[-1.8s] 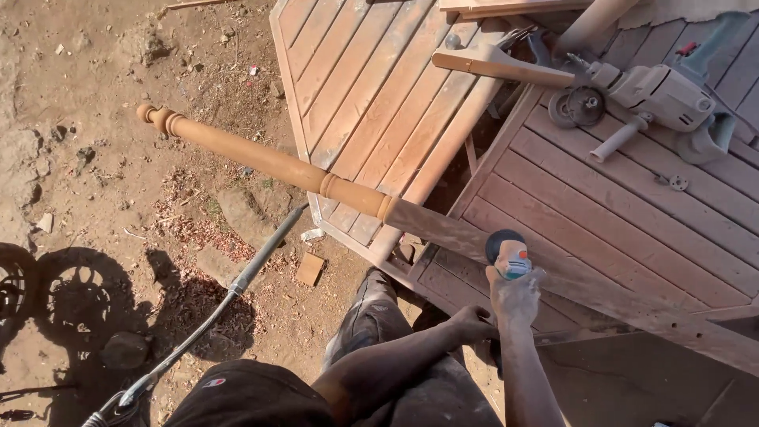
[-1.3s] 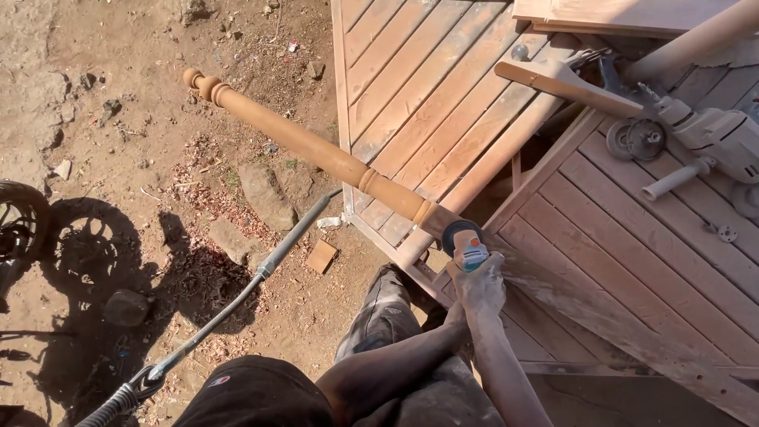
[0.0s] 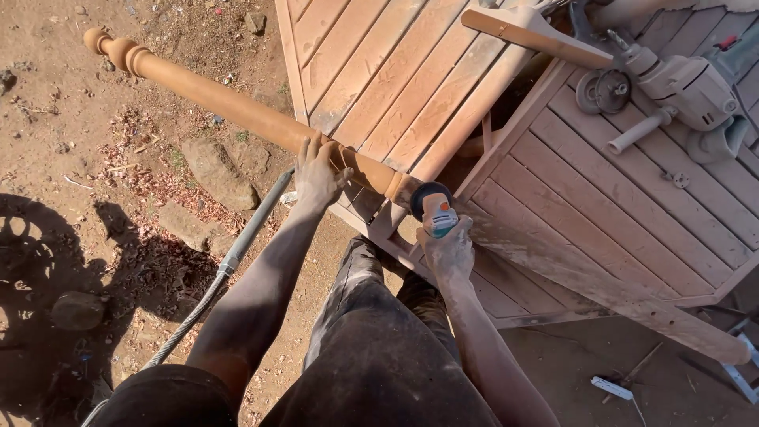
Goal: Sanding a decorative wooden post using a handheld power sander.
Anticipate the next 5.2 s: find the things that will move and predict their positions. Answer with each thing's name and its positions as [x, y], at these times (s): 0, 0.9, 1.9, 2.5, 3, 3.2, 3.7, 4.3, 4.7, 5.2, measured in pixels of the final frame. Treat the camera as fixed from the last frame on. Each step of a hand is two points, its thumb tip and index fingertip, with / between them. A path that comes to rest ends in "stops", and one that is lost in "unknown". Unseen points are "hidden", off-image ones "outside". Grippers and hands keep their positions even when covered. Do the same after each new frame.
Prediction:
handheld power sander with black disc: [438, 215] [429, 200] [447, 205] [471, 221] [440, 220] [490, 251] [460, 234] [527, 278] [520, 262] [511, 252]
left hand: [350, 170]/[336, 144] [366, 173]/[355, 147] [363, 176]/[356, 151] [362, 177]/[357, 154] [357, 178]/[353, 155] [356, 178]/[352, 155] [355, 176]/[352, 152] [353, 177]/[351, 152] [357, 172]/[350, 148] [359, 171]/[349, 148]
right hand: [420, 232]/[457, 220] [415, 218]/[449, 203] [428, 223]/[465, 211] [450, 234]/[489, 230] [428, 236]/[464, 225] [470, 262]/[512, 260] [442, 249]/[480, 241] [506, 289]/[543, 292] [498, 272]/[532, 276] [498, 262]/[530, 260]

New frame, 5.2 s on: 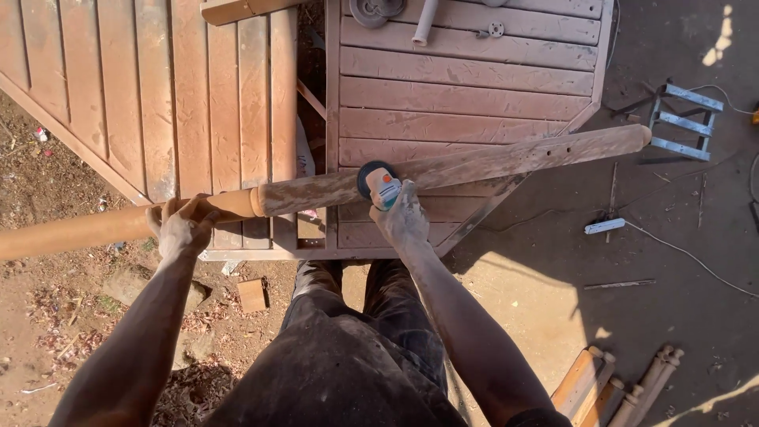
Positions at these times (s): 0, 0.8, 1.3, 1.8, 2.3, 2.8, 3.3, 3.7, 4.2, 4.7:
long turned wooden post: [282, 198] [299, 197] [289, 198] [299, 195] [308, 195] [312, 194] [358, 185] [341, 184] [360, 177] [366, 179]
handheld power sander with black disc: [384, 189] [449, 175] [509, 169] [503, 185] [492, 182] [572, 180] [540, 164] [575, 155] [595, 150] [551, 166]
left hand: [219, 211]/[198, 198] [369, 203]/[333, 192] [365, 201]/[344, 204] [373, 188]/[335, 197] [392, 193]/[342, 200] [384, 183]/[301, 175] [466, 180]/[391, 182] [465, 181]/[404, 196] [476, 176]/[413, 196] [472, 173]/[415, 185]
right hand: [376, 206]/[407, 184] [441, 189]/[466, 176] [495, 184]/[527, 180] [492, 199]/[520, 193] [483, 196]/[505, 189] [557, 192]/[585, 192] [533, 177]/[555, 169] [567, 168]/[587, 166] [582, 161]/[609, 162] [542, 176]/[571, 172]

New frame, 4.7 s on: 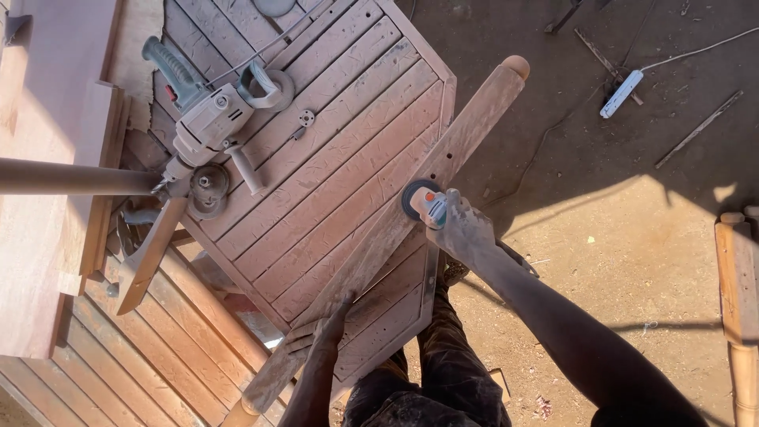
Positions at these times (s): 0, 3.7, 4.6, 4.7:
long turned wooden post: [263, 387] hidden hidden [300, 334]
handheld power sander with black disc: [429, 206] [514, 105] [465, 140] [449, 168]
right hand: [428, 224]/[454, 193] [511, 127]/[537, 102] [475, 171]/[488, 134] [456, 188]/[469, 155]

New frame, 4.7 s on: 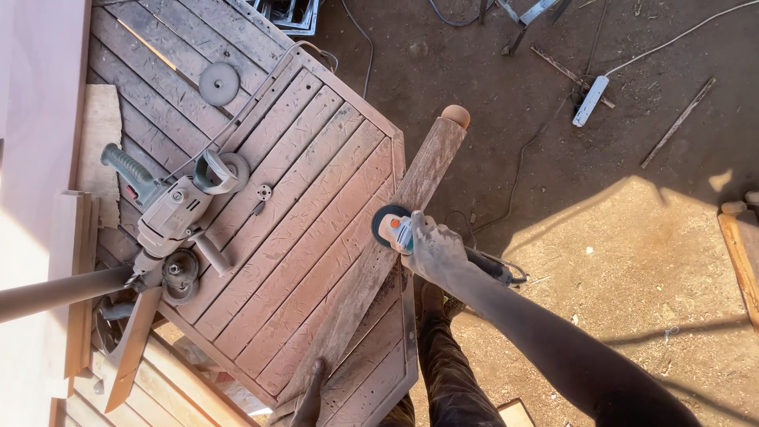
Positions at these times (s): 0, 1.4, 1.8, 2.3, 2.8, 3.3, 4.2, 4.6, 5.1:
long turned wooden post: [285, 412] outside outside outside outside outside outside outside outside
handheld power sander with black disc: [400, 231] [435, 171] [375, 271] [449, 154] [425, 193] [450, 169] [323, 371] [364, 309] outside
left hand: [324, 361]/[278, 406] [319, 362]/[315, 386] [320, 365]/[320, 393] [318, 366]/[318, 394] [311, 365]/[325, 365] [313, 367]/[312, 391] outside outside outside
right hand: [409, 252]/[418, 215] [437, 198]/[466, 169] [385, 289]/[396, 252] [443, 182]/[480, 152] [427, 219]/[451, 186] [446, 199]/[477, 162] [329, 397]/[338, 348] [367, 342]/[386, 308] outside/[302, 410]

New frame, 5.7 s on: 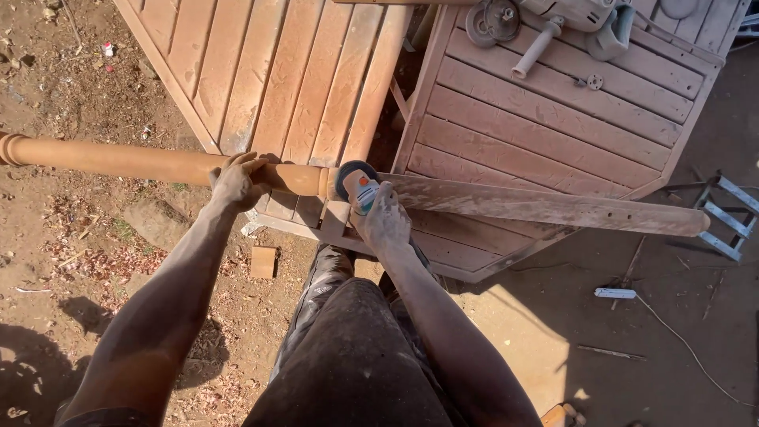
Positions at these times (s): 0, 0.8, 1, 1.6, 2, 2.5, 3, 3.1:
handheld power sander with black disc: [363, 190] [428, 208] [403, 198] [454, 208] [427, 200] [505, 215] [357, 185] [357, 186]
right hand: [357, 209]/[384, 190] [415, 229]/[450, 214] [395, 220]/[429, 199] [433, 226]/[473, 218] [416, 218]/[452, 200] [480, 230]/[522, 233] [351, 204]/[382, 184] [354, 203]/[384, 183]

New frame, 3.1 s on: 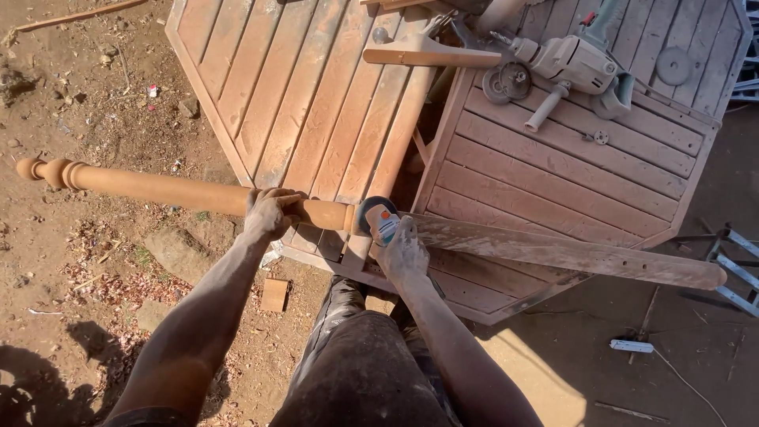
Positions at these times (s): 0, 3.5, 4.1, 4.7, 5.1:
long turned wooden post: [362, 221] hidden hidden hidden [403, 238]

